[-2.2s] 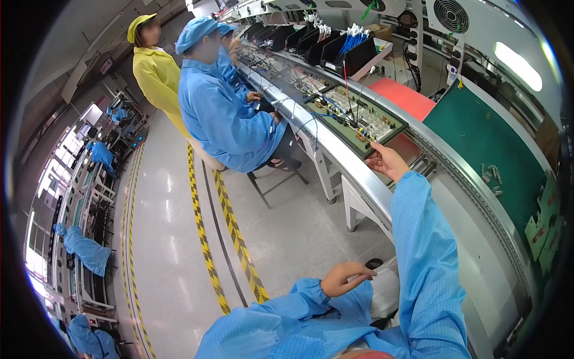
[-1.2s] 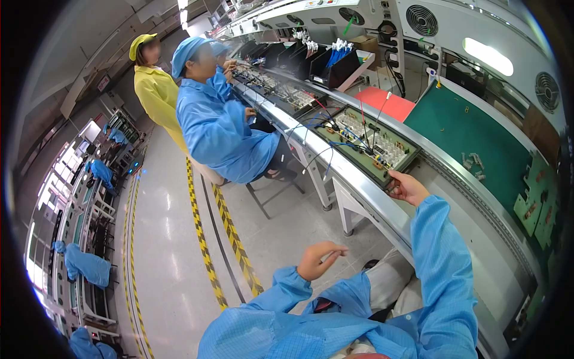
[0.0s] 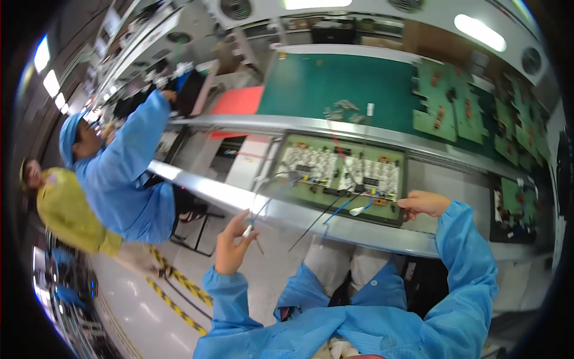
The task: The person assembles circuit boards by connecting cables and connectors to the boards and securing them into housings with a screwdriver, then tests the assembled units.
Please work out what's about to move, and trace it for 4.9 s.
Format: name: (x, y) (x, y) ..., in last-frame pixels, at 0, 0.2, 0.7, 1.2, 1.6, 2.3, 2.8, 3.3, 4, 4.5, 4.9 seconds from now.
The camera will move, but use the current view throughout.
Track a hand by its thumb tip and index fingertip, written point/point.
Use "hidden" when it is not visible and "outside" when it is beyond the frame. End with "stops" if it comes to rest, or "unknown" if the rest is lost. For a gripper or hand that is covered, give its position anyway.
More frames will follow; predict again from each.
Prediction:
carrier tray with circuit boards: (339, 179) (342, 172) (328, 173) stops
green cover plate with brown clamps: (435, 101) (435, 101) (435, 101) (413, 99) (421, 98) (388, 89) (348, 96) (328, 114) (331, 121) (333, 135) (333, 140)
left hand: (254, 234)/(248, 213) (252, 230)/(249, 209) (219, 223)/(220, 209) (216, 229)/(220, 218) (223, 228)/(228, 218) (205, 191)/(209, 181) (263, 86)/(274, 84) (279, 95)/(286, 96) (269, 99)/(279, 95) (279, 111)/(291, 111) (281, 116)/(289, 123)
right hand: (399, 199)/(400, 210) (398, 196)/(402, 209) (427, 145)/(415, 149) (419, 124)/(417, 128) (436, 124)/(431, 118) (420, 115)/(415, 112) (405, 118)/(394, 112) (400, 118)/(388, 116) (405, 130)/(396, 123) (409, 143)/(402, 135) (408, 148)/(400, 140)

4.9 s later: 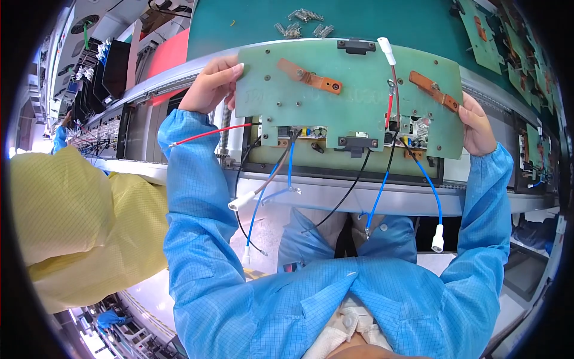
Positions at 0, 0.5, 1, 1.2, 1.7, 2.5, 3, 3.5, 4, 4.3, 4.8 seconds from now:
green cover plate with brown clamps: (350, 97) (355, 101) (358, 106) (357, 106) (360, 103) (368, 105) (367, 104) (372, 102) (368, 102) (351, 97) (362, 96)
left hand: (239, 63)/(257, 70) (255, 66)/(261, 81) (260, 72)/(264, 88) (259, 73)/(265, 89) (266, 76)/(272, 85) (275, 84)/(282, 82) (276, 82)/(282, 81) (283, 79)/(289, 82) (287, 82)/(289, 87) (282, 80)/(281, 85) (293, 78)/(294, 81)
right hand: (461, 106)/(438, 84) (459, 107)/(436, 87) (457, 115)/(435, 95) (455, 115)/(431, 94) (454, 116)/(433, 97) (458, 118)/(439, 103) (459, 120)/(441, 105) (457, 111)/(440, 101) (450, 111)/(449, 100) (427, 113)/(432, 108) (437, 112)/(441, 108)

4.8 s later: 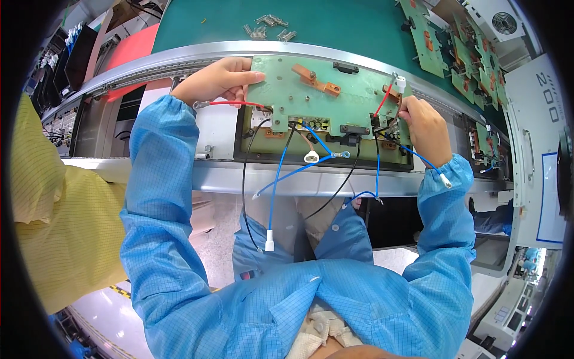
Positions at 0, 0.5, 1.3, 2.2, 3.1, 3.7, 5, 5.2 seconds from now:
green cover plate with brown clamps: (330, 97) (332, 97) (343, 99) (376, 99) (365, 109) (505, 279) stops
bunch of colored wires with white connectors: (379, 135) (379, 135) (379, 135) (379, 135) (379, 135) (379, 135) (392, 175) (398, 176)
left hand: (262, 77)/(261, 81) (263, 77)/(257, 87) (288, 63)/(295, 54) (306, 53)/(309, 46) (294, 66)/(307, 56) (267, 49)/(285, 46) (345, 265)/(355, 240) (359, 267)/(369, 246)
right hand: (404, 113)/(407, 109) (402, 105)/(402, 81) (407, 100)/(397, 84) (417, 87)/(410, 73) (408, 91)/(396, 78) (449, 97)/(426, 79) (390, 221)/(420, 163) (405, 200)/(426, 162)

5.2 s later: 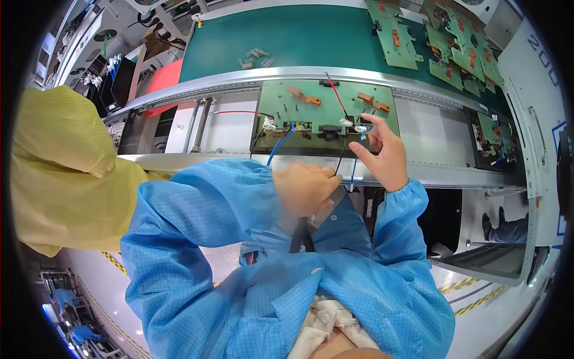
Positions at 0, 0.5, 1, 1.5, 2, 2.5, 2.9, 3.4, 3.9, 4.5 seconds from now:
bunch of colored wires with white connectors: (350, 135) (369, 129) (367, 106) (378, 101) (376, 99) (382, 97) (391, 102) (420, 104) (429, 109) (410, 100)
left hand: (327, 204)/(332, 187) (353, 139)/(334, 128) (370, 107)/(333, 100) (388, 104)/(369, 97) (388, 94)/(374, 96) (399, 95)/(383, 99) (400, 108)/(394, 107) (427, 108)/(415, 109) (432, 111)/(423, 109) (412, 104)/(399, 93)
right hand: (354, 148)/(364, 118) (366, 118)/(372, 114) (370, 105)/(370, 107) (377, 104)/(376, 106) (377, 110)/(378, 100) (376, 108)/(380, 106) (386, 112)/(385, 113) (409, 116)/(404, 116) (419, 114)/(416, 118) (405, 108)/(409, 116)

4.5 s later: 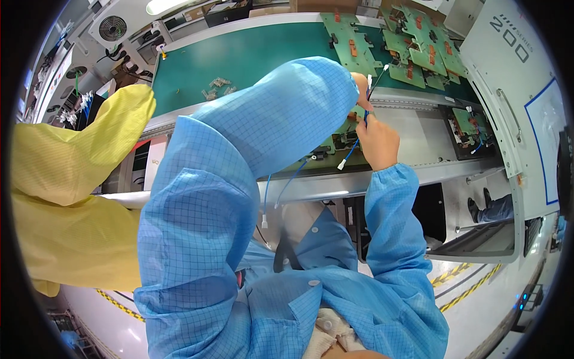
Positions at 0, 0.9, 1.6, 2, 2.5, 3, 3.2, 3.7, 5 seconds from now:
bunch of colored wires with white connectors: (367, 109) (350, 119) (358, 117) (360, 116) (364, 116) (370, 129) (370, 129) (372, 124) (380, 124)
left hand: (369, 114)/(355, 104) (357, 117)/(330, 110) (339, 114)/(365, 111) (353, 102)/(361, 102) (358, 102)/(359, 99) (371, 112)/(368, 109) (369, 109)/(369, 107) (313, 65)/(319, 52) (225, 113)/(231, 110)
right hand: (360, 122)/(367, 128) (359, 132)/(366, 138) (360, 131)/(366, 138) (363, 133)/(366, 139) (364, 130)/(367, 136) (408, 116)/(402, 127) (415, 106)/(406, 114) (368, 80)/(369, 77) (370, 80)/(367, 77)

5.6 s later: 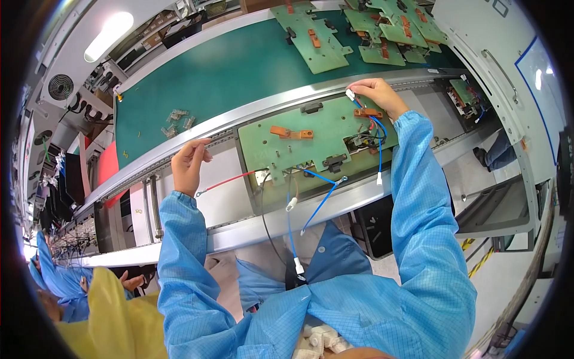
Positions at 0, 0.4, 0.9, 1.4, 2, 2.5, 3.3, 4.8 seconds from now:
bunch of colored wires with white connectors: (291, 187) (291, 187) (291, 187) (291, 187) (293, 197) (294, 174) (295, 143) (313, 136)
left hand: (201, 145)/(208, 141) (201, 146)/(208, 141) (202, 147)/(209, 143) (225, 163)/(225, 145) (275, 197)/(264, 169) (272, 169)/(274, 162) (299, 155)/(280, 159) (306, 164)/(305, 138)
right hand: (354, 88)/(349, 87) (356, 89)/(349, 87) (356, 89)/(349, 88) (442, 124)/(436, 107) (306, 201)/(304, 166) (305, 172)/(303, 161) (298, 158)/(303, 158) (299, 147)/(304, 142)

